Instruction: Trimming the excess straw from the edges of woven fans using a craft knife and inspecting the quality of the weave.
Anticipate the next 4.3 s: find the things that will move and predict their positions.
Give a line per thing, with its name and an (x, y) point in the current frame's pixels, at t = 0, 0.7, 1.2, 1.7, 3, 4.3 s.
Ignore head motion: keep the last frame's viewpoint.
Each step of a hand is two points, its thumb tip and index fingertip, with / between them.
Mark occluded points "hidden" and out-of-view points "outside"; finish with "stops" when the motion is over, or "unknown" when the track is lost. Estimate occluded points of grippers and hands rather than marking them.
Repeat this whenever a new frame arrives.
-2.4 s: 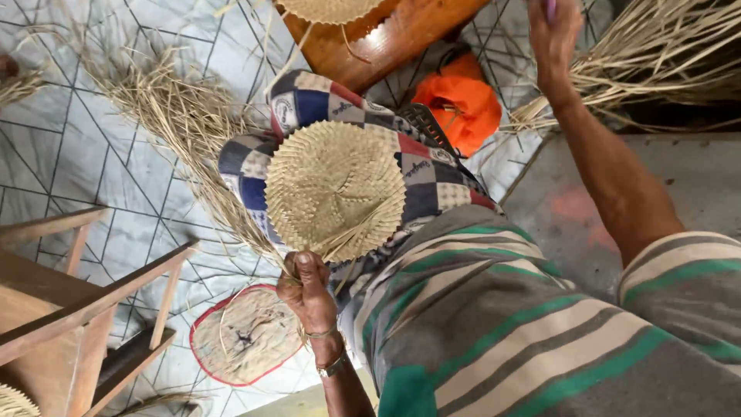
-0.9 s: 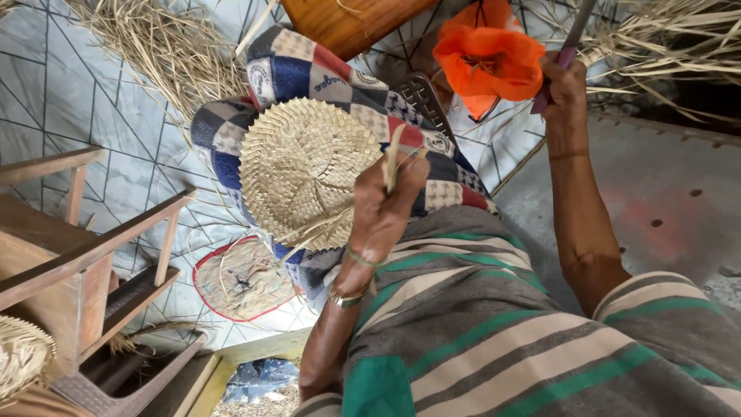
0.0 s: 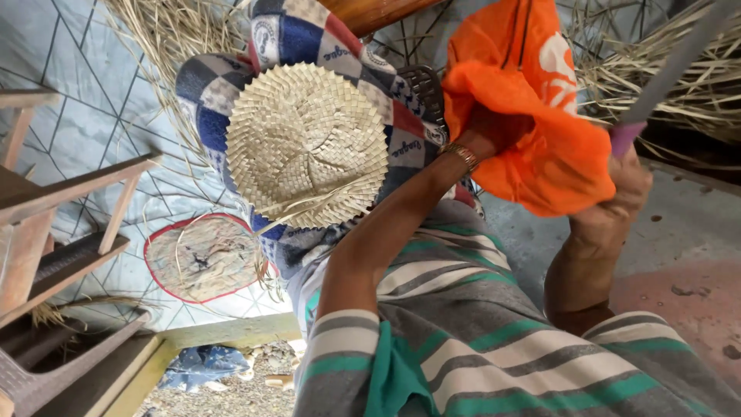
round woven straw fan: (306, 146) (306, 146) (257, 168) (246, 187) (302, 140) (306, 142)
knife with purple handle: (643, 110) (579, 68) (504, 73) (488, 84) (406, 120) (370, 166)
orange fabric bag: (523, 110) (474, 94) (444, 87) (441, 89) (442, 53) (442, 53)
left hand: (525, 126)/(528, 97) (504, 132)/(512, 132) (388, 191)/(348, 159) (269, 214)/(268, 209) (353, 173)/(343, 179) (352, 173)/(347, 179)
right hand: (605, 147)/(600, 131) (540, 81)/(545, 76) (484, 92)/(501, 112) (472, 115)/(480, 125) (417, 159)/(423, 154) (400, 190)/(391, 163)

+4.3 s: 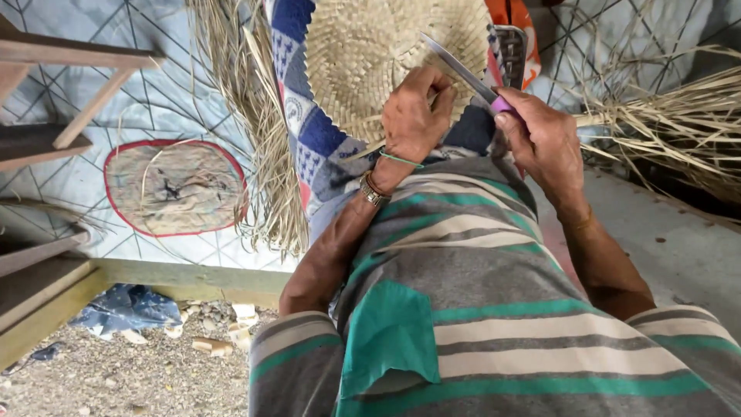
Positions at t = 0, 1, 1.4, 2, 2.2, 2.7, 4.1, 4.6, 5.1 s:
round woven straw fan: (396, 56) (393, 69) (396, 71) (390, 75) stops
knife with purple handle: (477, 87) (460, 90) (459, 90) (467, 95) (459, 88) (463, 91) (466, 99) stops
left hand: (448, 93)/(443, 97) (443, 91)/(444, 96) (448, 91)/(448, 90) (455, 89)/(452, 90) (432, 88)/(430, 95) (451, 94)/(438, 98) (445, 93)/(427, 98) (438, 97)/(438, 95) (448, 96)/(448, 90)
right hand: (500, 118)/(501, 88) (490, 120)/(484, 94) (488, 117)/(480, 90) (481, 109)/(474, 87) (484, 109)/(478, 87) (483, 113)/(481, 84) (491, 126)/(490, 97) (484, 126)/(484, 98) (478, 118)/(471, 91)

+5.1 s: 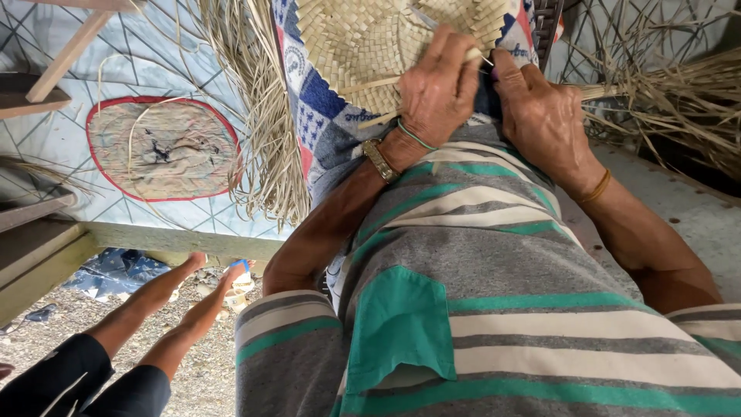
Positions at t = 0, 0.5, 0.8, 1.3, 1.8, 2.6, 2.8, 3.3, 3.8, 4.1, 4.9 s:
round woven straw fan: (402, 28) (409, 24) (407, 28) (407, 25) (405, 25) (403, 14) outside outside outside (403, 3) outside
knife with purple handle: (486, 63) (483, 56) (485, 63) (486, 68) (478, 69) (477, 68) (490, 57) (495, 23) (495, 42) (490, 46) (503, 42)
small bunch of straw offcuts: (472, 54) (452, 50) (450, 48) (452, 48) (455, 53) (449, 37) (448, 33) (444, 23) (457, 31) (457, 28) (457, 21)
left hand: (472, 54)/(471, 46) (469, 57)/(447, 56) (456, 55)/(440, 60) (456, 56)/(444, 57) (456, 59)/(451, 54) (452, 58)/(441, 59) (457, 57)/(447, 58) (448, 32)/(443, 21) (459, 48)/(443, 36) (450, 35)/(443, 33) (486, 1)/(461, 2)
right hand: (503, 82)/(499, 49) (506, 87)/(508, 48) (511, 95)/(509, 60) (506, 103)/(507, 69) (499, 99)/(499, 65) (504, 95)/(496, 64) (509, 94)/(504, 75) (521, 65)/(520, 35) (522, 80)/(524, 42) (518, 82)/(518, 54) (521, 88)/(519, 72)

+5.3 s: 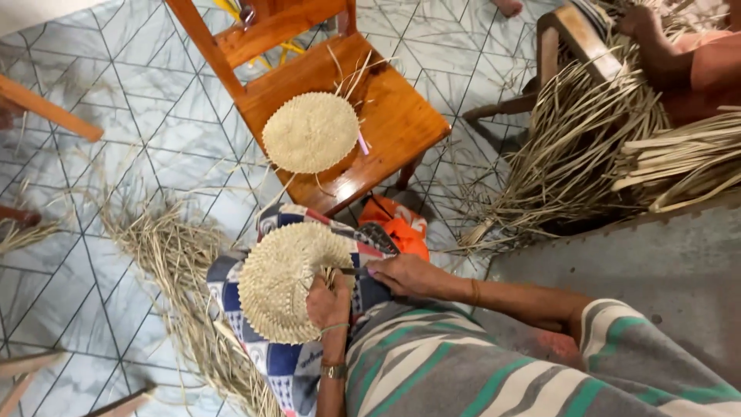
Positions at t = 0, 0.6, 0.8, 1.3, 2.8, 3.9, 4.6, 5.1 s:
knife with purple handle: (353, 271) (352, 270) (354, 268) (346, 275) (342, 283) (429, 203) (415, 226) (403, 225)
small bunch of straw offcuts: (329, 277) (331, 276) (336, 278) (325, 284) (336, 286) (307, 317) (327, 322) (333, 317)
left hand: (334, 274)/(321, 274) (335, 278)/(333, 279) (339, 279)/(335, 280) (329, 281)/(321, 276) (333, 293)/(330, 288) (275, 294)/(294, 299) (290, 295)/(307, 299) (300, 293)/(315, 296)
right hand: (372, 277)/(366, 272) (372, 275)/(363, 265) (377, 275)/(377, 277) (371, 281)/(356, 268) (365, 288)/(349, 275) (431, 220)/(430, 219) (424, 237)/(424, 238) (404, 233)/(408, 236)

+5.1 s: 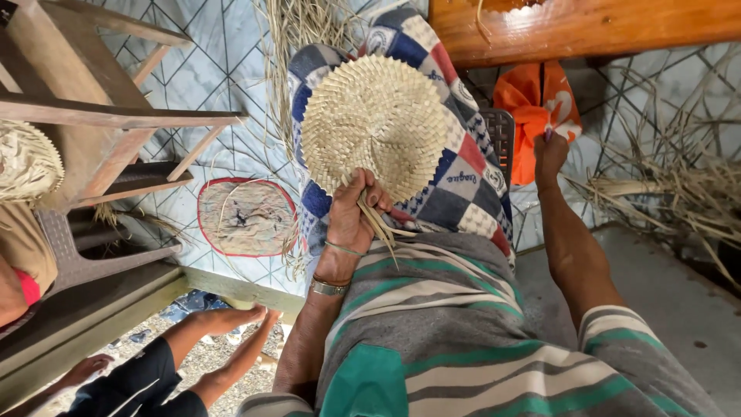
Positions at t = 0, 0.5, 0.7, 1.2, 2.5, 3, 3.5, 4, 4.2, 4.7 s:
round woven straw fan: (374, 130) (374, 130) (374, 130) (374, 130) (374, 130) (374, 130) (374, 130) (334, 137) stops
knife with purple handle: (549, 127) (574, 152) (588, 152) (653, 141) (713, 241) (617, 158) (551, 157) (585, 163) (650, 93) (667, 17)
orange fabric bag: (535, 116) (524, 134) (520, 148) (554, 163) (557, 223) (522, 182) (499, 176) (482, 158) stops
small bunch of straw offcuts: (374, 218) (381, 224) (383, 228) (400, 242) hidden hidden hidden hidden hidden hidden
left hand: (357, 170)/(370, 183) (367, 171)/(378, 185) (367, 172)/(380, 186) (400, 184)/(411, 201) (586, 204)/(579, 205) (562, 201)/(557, 191) (423, 173)/(407, 145) (388, 204)/(352, 139) (387, 206)/(352, 145) (387, 206)/(349, 149)
right hand: (541, 138)/(542, 144) (550, 159)/(550, 165) (563, 156)/(565, 160) (601, 152)/(605, 155) (633, 253)/(642, 247) (566, 173)/(575, 181) (533, 175)/(548, 193) (575, 158)/(569, 161) (635, 107)/(649, 100) (671, 47)/(690, 14)

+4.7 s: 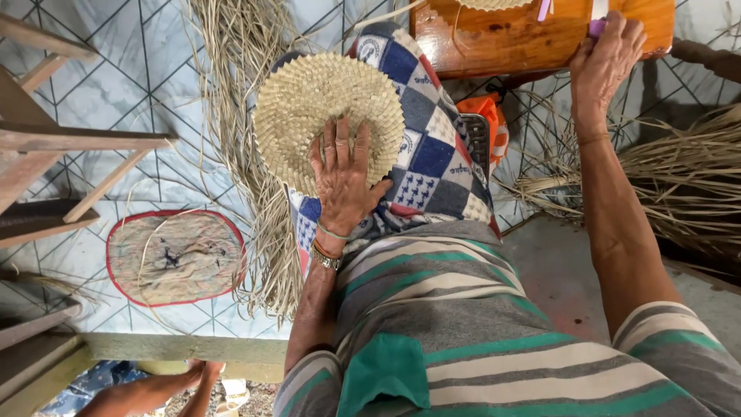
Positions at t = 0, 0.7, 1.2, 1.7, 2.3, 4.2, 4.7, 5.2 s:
round woven straw fan: (329, 125) (325, 122) (318, 116) (217, 110) (357, 126) (342, 134) (309, 173) (309, 173)
round woven straw fan: (496, 3) outside (444, 28) (400, 122) (443, 151) stops
bunch of long straw strips: hidden hidden hidden hidden hidden hidden (321, 106) (291, 134)
left hand: (395, 182)/(365, 123) (384, 181)/(361, 124) (340, 172)/(350, 128) (236, 212)/(204, 198) (402, 187)/(393, 156) (398, 170)/(385, 145) (334, 110)/(354, 83) (234, 114)/(248, 118)
right hand: (596, 42)/(611, 15) outside (509, 58)/(514, 61) (464, 124)/(456, 112) outside/(553, 10) unknown

